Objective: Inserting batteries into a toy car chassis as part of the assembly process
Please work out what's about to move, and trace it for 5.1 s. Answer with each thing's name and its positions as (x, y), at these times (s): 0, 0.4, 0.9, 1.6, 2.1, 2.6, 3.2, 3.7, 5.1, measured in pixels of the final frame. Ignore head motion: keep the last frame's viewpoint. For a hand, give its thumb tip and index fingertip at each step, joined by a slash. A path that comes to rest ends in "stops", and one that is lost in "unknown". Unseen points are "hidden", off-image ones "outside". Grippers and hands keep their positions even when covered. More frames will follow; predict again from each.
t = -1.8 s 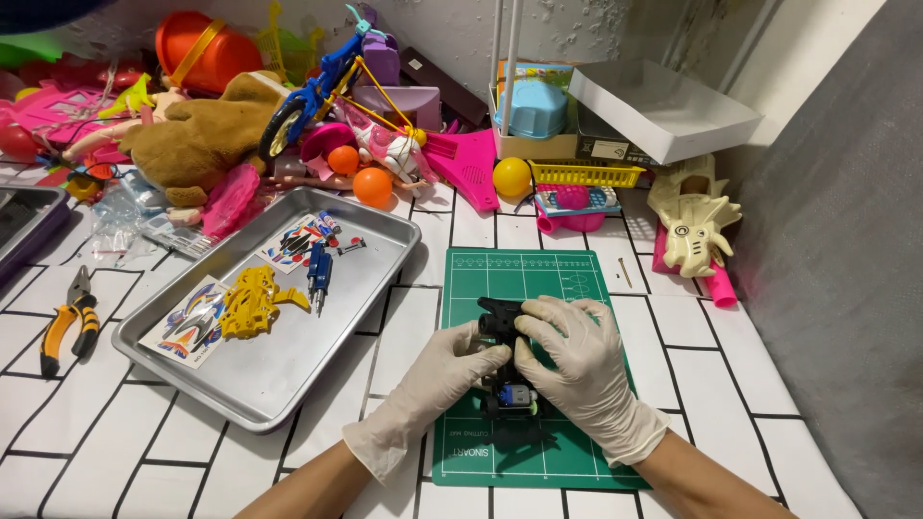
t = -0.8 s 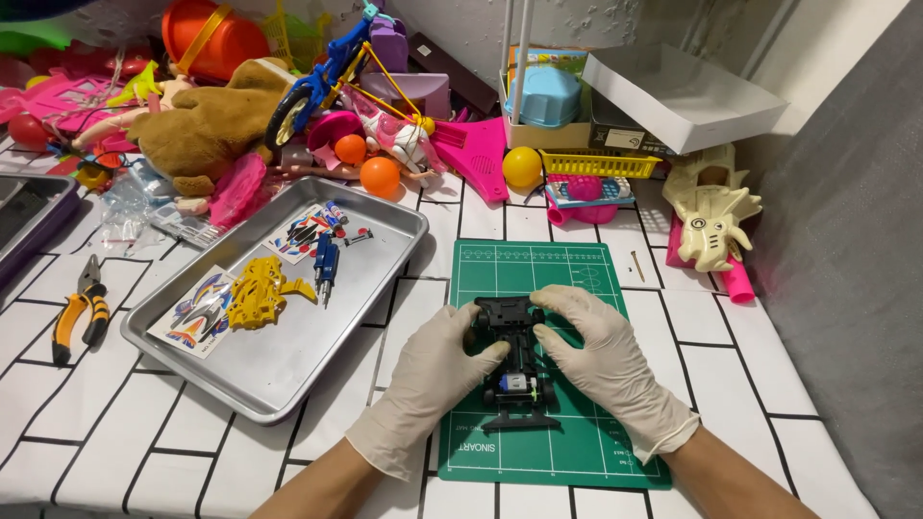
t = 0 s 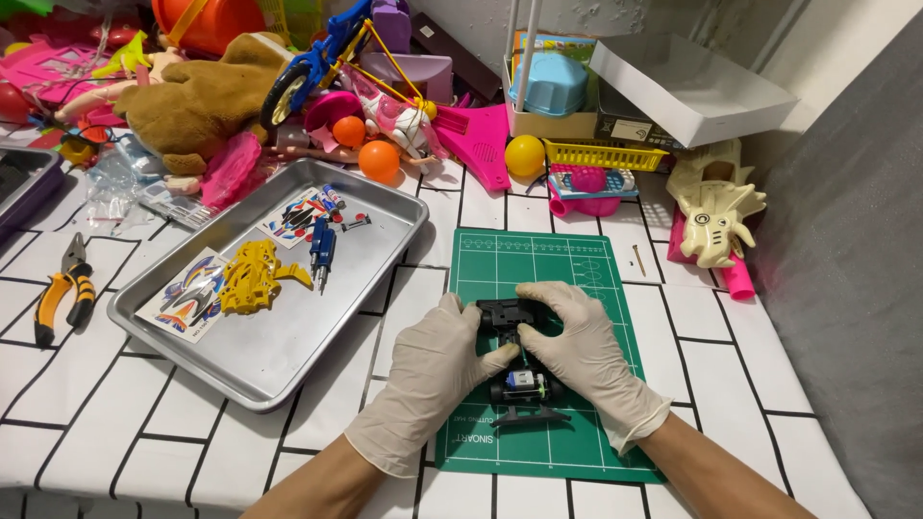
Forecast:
blue and white AA battery: hidden hidden hidden hidden hidden (454, 281) (533, 318) (562, 311) (534, 346)
left hand: (517, 352)/(473, 320) (458, 289)/(449, 256) (320, 194)/(317, 182) (339, 202)/(322, 192) (333, 202)/(330, 191) (456, 304)/(461, 273) (512, 307)/(523, 301) (500, 340)/(502, 284) (498, 350)/(486, 298)
right hand: (524, 326)/(514, 292) (525, 328)/(514, 293) (528, 320)/(520, 288) (533, 319)/(528, 286) (536, 320)/(529, 287) (526, 320)/(523, 281) (529, 320)/(526, 302) (556, 305)/(548, 282) (547, 355)/(527, 338)

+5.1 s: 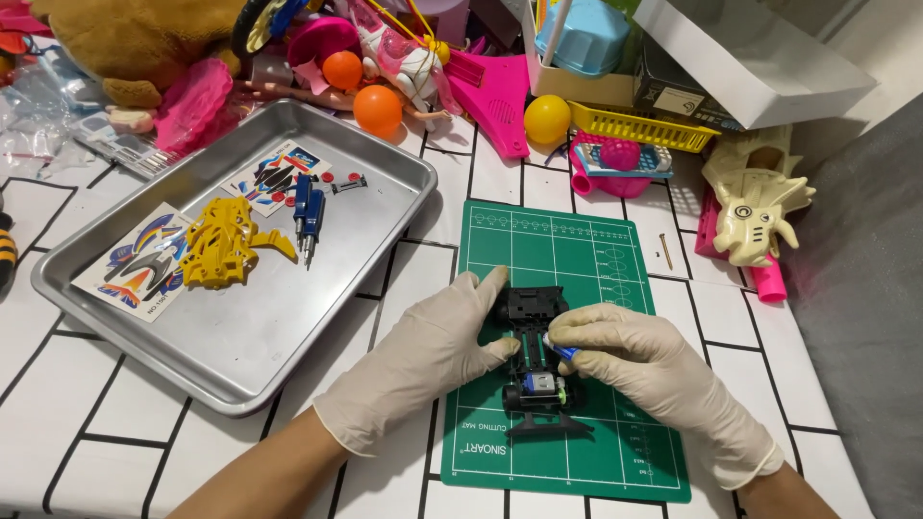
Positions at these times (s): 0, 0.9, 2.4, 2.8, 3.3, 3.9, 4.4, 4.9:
blue and white AA battery: (562, 349) (544, 337) (543, 335) (544, 336) (543, 340) stops
blue and white AA battery: hidden hidden hidden hidden hidden hidden (466, 297) (519, 323)
left hand: (515, 347)/(504, 286) (520, 355)/(502, 296) (547, 399)/(552, 362) (545, 401)/(554, 370) (543, 407)/(533, 351) (546, 408)/(553, 343) (482, 253)/(486, 216) (530, 324)/(521, 295)
right hand: (578, 361)/(555, 339) (563, 371)/(547, 352) (561, 361)/(555, 349) (562, 362)/(559, 354) (560, 366)/(555, 358) (575, 358)/(550, 350) (607, 341)/(569, 333) (574, 343)/(562, 329)

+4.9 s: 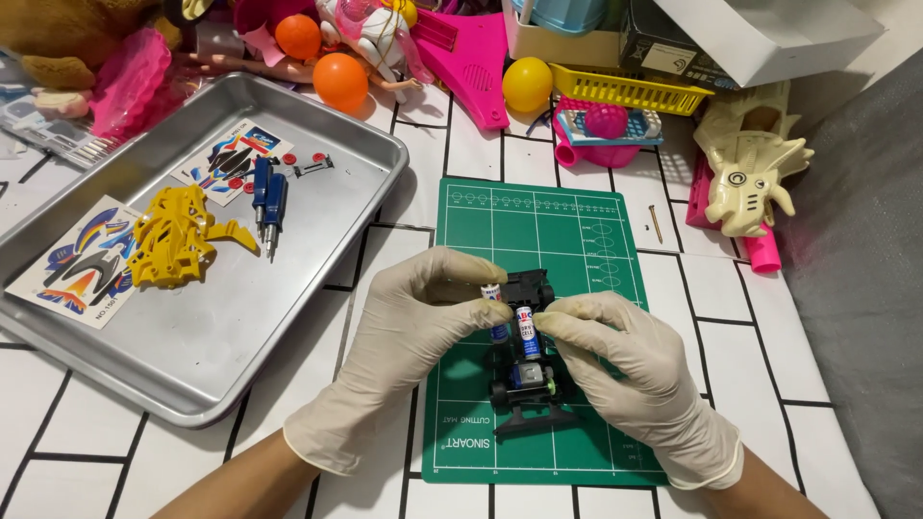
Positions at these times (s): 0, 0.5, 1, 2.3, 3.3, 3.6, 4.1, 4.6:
blue and white AA battery: (495, 313) (519, 337) hidden (504, 345) (506, 336) (509, 335) (510, 330) (519, 340)
left hand: (507, 314)/(497, 283) (527, 342)/(524, 329) (521, 344)/(530, 333) (484, 320)/(500, 276) (484, 314)/(498, 271) (511, 320)/(500, 252) (519, 341)/(485, 265) (532, 358)/(508, 267)
right hand: (555, 331)/(542, 318) (531, 354)/(533, 321) (523, 357)/(521, 334) (510, 357)/(501, 342) (513, 354)/(509, 349) (528, 358)/(516, 348) (570, 310)/(558, 273) (536, 335)/(552, 284)

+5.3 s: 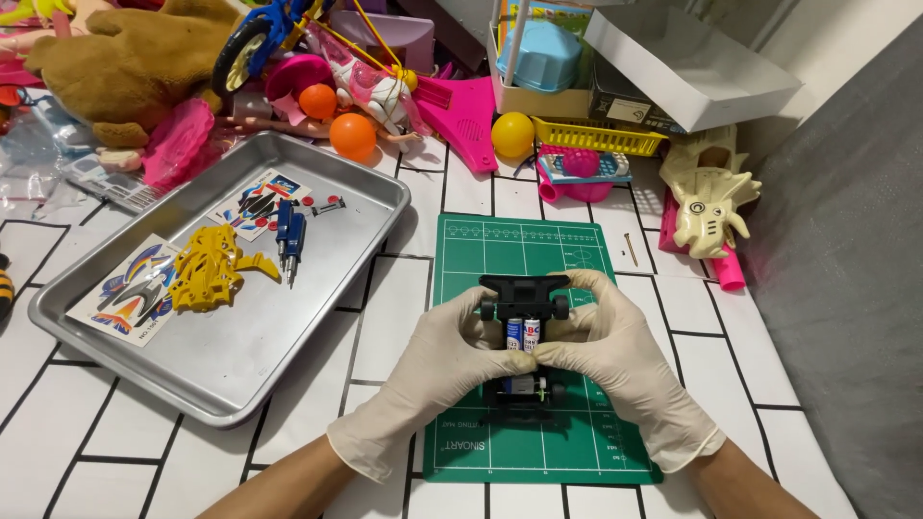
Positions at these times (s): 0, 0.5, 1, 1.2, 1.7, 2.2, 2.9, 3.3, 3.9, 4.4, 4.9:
black toy car chassis: (524, 346) (533, 325) (532, 330) (533, 332) (524, 343) (526, 351) (532, 353) (530, 355) (535, 355) stops
blue and white AA battery: (532, 340) (542, 324) (540, 330) (541, 334) (533, 345) (536, 351) (542, 354) (541, 355) (546, 357) stops
blue and white AA battery: (515, 340) (524, 322) (522, 328) (523, 332) (516, 343) (518, 349) (527, 350) (524, 353) (528, 353) stops
left hand: (547, 363)/(527, 301) (539, 370)/(526, 303) (538, 379)/(530, 357) (538, 382)/(542, 341) (540, 369)/(535, 347) (543, 374)/(535, 361) (551, 372)/(543, 360) (550, 371)/(539, 366) (553, 374)/(547, 361) (552, 376)/(543, 368) (554, 382)/(544, 372)
right hand: (520, 362)/(545, 282) (544, 333)/(562, 284) (540, 340)/(558, 290) (540, 344)/(555, 291) (555, 329)/(555, 259) (552, 321)/(539, 277) (543, 329)/(549, 272) (540, 329)/(544, 272) (543, 332)/(544, 273) stops

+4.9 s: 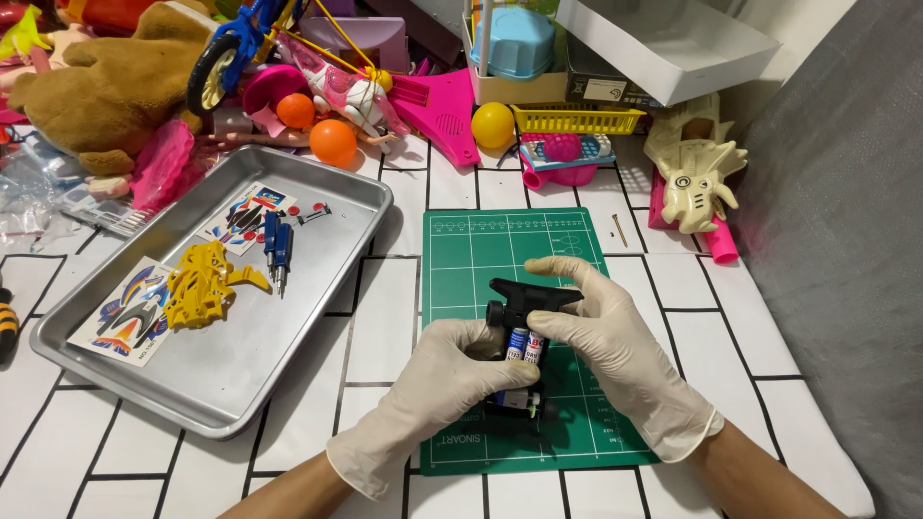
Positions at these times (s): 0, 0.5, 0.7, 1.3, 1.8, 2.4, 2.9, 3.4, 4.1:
black toy car chassis: (524, 350) (511, 328) (514, 328) (510, 335) (521, 329) (521, 333) (504, 309) (514, 307) (511, 314)
blue and white AA battery: (534, 350) (520, 329) (523, 330) (518, 337) (530, 329) (530, 331) (513, 307) (523, 305) (520, 314)
blue and white AA battery: (516, 347) (503, 322) (505, 328) (500, 336) (513, 329) (512, 333) (496, 309) (505, 307) (502, 314)
left hand: (539, 371)/(530, 362) (515, 327)/(525, 321) (533, 375)/(528, 315) (528, 382)/(521, 323) (529, 379)/(521, 337) (534, 381)/(525, 343) (536, 348)/(517, 315) (535, 338)/(521, 319) (526, 350)/(512, 324)
right hand: (529, 320)/(526, 269) (519, 317)/(514, 293) (524, 316)/(522, 292) (519, 326)/(517, 302) (524, 321)/(519, 299) (512, 350)/(509, 330) (510, 336)/(507, 312) (498, 367)/(501, 331) (489, 371)/(496, 336)

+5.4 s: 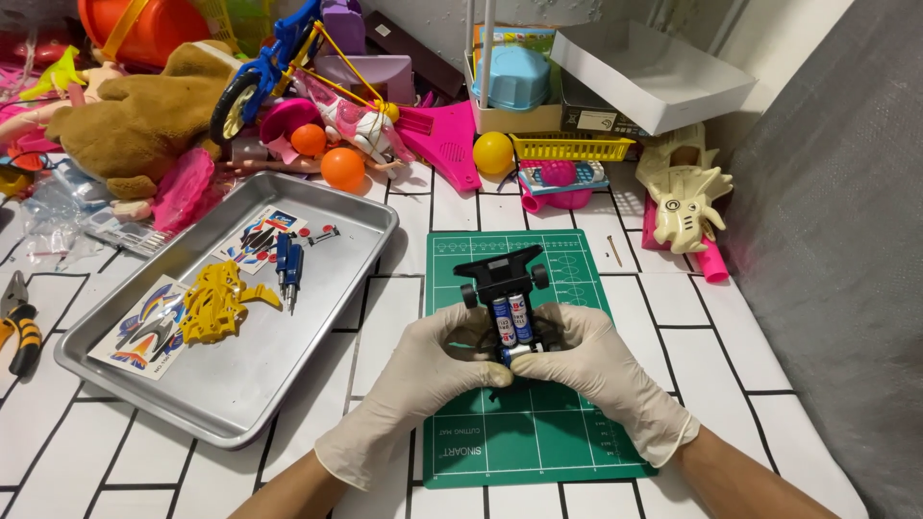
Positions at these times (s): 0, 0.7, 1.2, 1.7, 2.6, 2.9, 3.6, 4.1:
black toy car chassis: (512, 319) (536, 298) (531, 301) (529, 309) (527, 310) stops
blue and white AA battery: (521, 317) (546, 298) (539, 300) (538, 309) stops
blue and white AA battery: (505, 321) (529, 297) (522, 298) (521, 307) (519, 306) stops
left hand: (521, 381)/(501, 330) (516, 365)/(506, 326) (515, 355)/(501, 331) (506, 360)/(496, 341) (501, 345)/(502, 326) (495, 340)/(497, 327) (504, 340)/(501, 332) (504, 339)/(502, 331)
right hand: (500, 367)/(508, 334) (514, 348)/(520, 312) (516, 341)/(515, 320) (507, 350)/(514, 334) (514, 346)/(511, 322) stops

